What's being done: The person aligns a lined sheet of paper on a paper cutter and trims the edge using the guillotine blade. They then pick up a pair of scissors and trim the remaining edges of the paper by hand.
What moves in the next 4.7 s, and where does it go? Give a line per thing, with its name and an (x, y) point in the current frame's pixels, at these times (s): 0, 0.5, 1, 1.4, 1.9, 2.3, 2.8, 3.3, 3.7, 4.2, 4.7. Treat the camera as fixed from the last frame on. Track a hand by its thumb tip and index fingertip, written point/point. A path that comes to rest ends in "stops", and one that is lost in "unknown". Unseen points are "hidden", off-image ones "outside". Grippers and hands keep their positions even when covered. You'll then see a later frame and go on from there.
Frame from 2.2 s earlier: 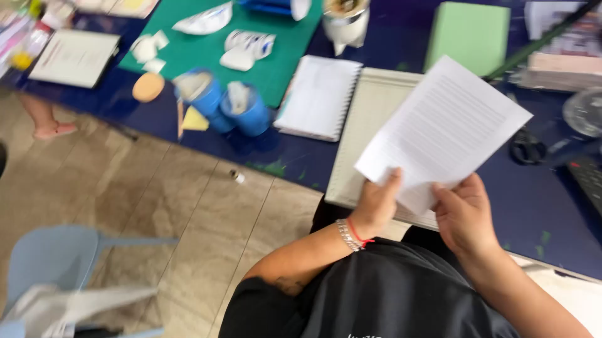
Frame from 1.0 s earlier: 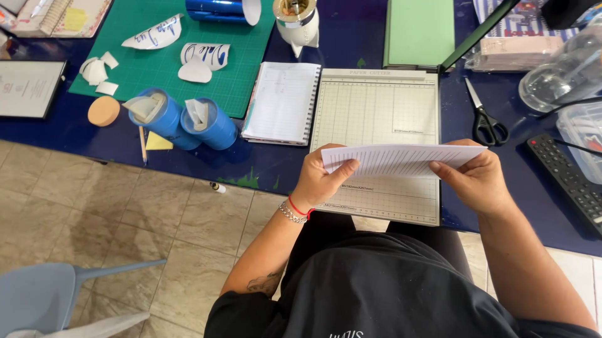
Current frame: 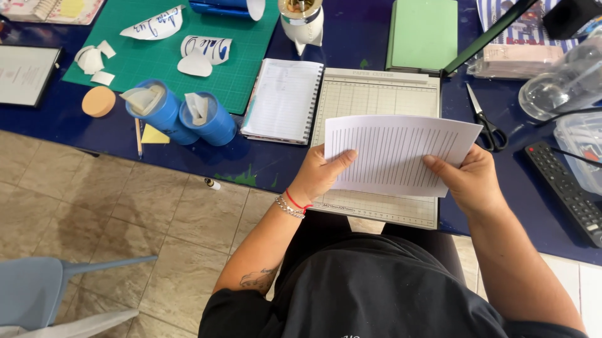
stack of lined white paper: (399, 155) (399, 157) (406, 141) (391, 128) (394, 130) (398, 127) (431, 150) (429, 144) (404, 140) (436, 126) (419, 155)
left hand: (353, 155)/(360, 148) (356, 156)/(362, 143) (344, 162)/(352, 144) (364, 166)/(364, 141) (355, 170)/(365, 168) (359, 158)/(362, 142) (371, 161)/(379, 146) (378, 162)/(373, 147) (359, 145)/(364, 142) (350, 147)/(343, 130) (361, 158)/(366, 148)
right hand: (429, 159)/(431, 143) (427, 161)/(432, 144) (435, 152)/(442, 135) (419, 152)/(430, 132) (421, 161)/(436, 134) (425, 168)/(439, 142) (437, 159)/(449, 149) (430, 156)/(450, 135) (437, 166)/(451, 138) (467, 151)/(473, 131) (448, 160)/(462, 150)

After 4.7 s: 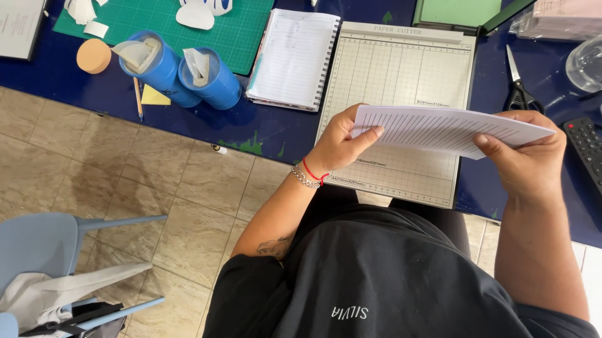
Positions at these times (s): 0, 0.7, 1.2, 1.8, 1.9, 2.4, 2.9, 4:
stack of lined white paper: (447, 130) (446, 127) (442, 122) (422, 121) (432, 120) (451, 99) (450, 89) (448, 87)
left hand: (380, 130)/(387, 119) (387, 129)/(393, 118) (390, 128)/(392, 113) (392, 91)/(399, 79) (407, 88)/(414, 79) (392, 45)/(411, 12) (397, 130)/(407, 84) (412, 145)/(420, 89)
right hand: (478, 136)/(496, 125) (466, 135)/(486, 130) (464, 129)/(474, 122) (460, 166)/(479, 136) (457, 168)/(459, 145) (468, 144)/(473, 126) (464, 139)/(474, 119) (464, 136)/(473, 117)

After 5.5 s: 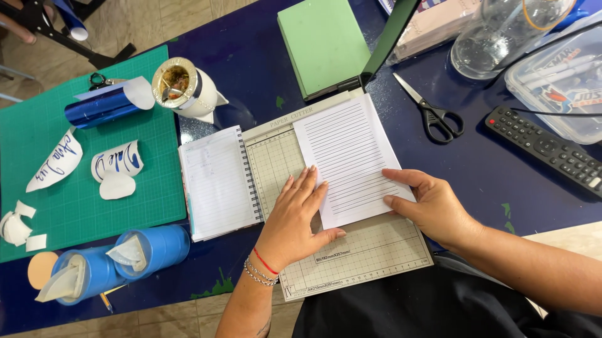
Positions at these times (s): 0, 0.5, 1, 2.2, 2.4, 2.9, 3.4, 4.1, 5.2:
stack of lined white paper: (350, 161) (351, 162) (350, 162) (336, 166) (340, 165) (343, 160) (344, 161) (342, 165) (337, 167)
black-handled scissors: (427, 109) (427, 109) (427, 109) (427, 109) (427, 109) (427, 109) (427, 109) (427, 109) (434, 123)
left hand: (348, 235)/(327, 184) (347, 235)/(327, 185) (345, 236)/(326, 185) (343, 249)/(311, 175) (313, 196)/(300, 161) (315, 196)/(304, 160) (316, 195)/(306, 163) (313, 192)/(303, 162) (304, 225)/(294, 195)
right hand: (383, 201)/(384, 173) (385, 201)/(384, 173) (386, 201)/(386, 173) (391, 207)/(393, 156) (394, 183)/(392, 141) (385, 170)/(390, 125) (383, 172)/(391, 127) (386, 173)/(387, 131) (432, 152)/(424, 137)

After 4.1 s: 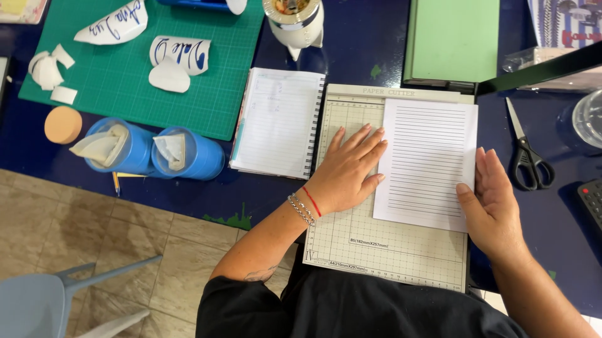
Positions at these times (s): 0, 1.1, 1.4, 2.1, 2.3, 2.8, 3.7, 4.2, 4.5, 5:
black-handled scissors: (523, 146) (524, 165) (508, 213) (353, 187) (360, 182) (365, 182) (363, 178) stops
left hand: (383, 177)/(386, 143) (371, 204)/(374, 171) (433, 280)/(436, 217) (353, 213)/(356, 186) (357, 203)/(365, 179) (365, 203)/(374, 178) (361, 197)/(363, 171) stops
right hand: (465, 192)/(492, 153) (509, 193)/(507, 175) (518, 221)/(515, 190) (451, 232)/(477, 193) (456, 209)/(480, 173) (452, 196)/(485, 162) (444, 194)/(474, 157) (442, 192)/(472, 156) stops

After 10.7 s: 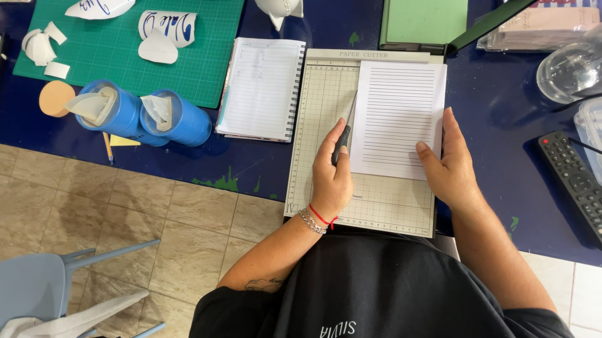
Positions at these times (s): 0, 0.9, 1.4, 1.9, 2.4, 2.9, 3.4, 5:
stack of lined white paper: (398, 119) (403, 116) (403, 116) (407, 116) (407, 115) (405, 115) (405, 115) (410, 116)
black-handled scissors: (346, 131) (326, 125) (353, 110) stops
left hand: (341, 149)/(343, 122) (325, 156)/(330, 147) (409, 170)/(417, 126) (401, 178)/(418, 96) (386, 182)/(406, 102) (377, 185)/(401, 109) (374, 184)/(401, 110) (377, 179)/(404, 107)
right hand: (421, 146)/(451, 112) (469, 179)/(483, 150) (457, 185)/(469, 160) (453, 186)/(462, 165) (452, 184)/(455, 168) (451, 185)/(450, 169) (450, 185)/(449, 169) unknown

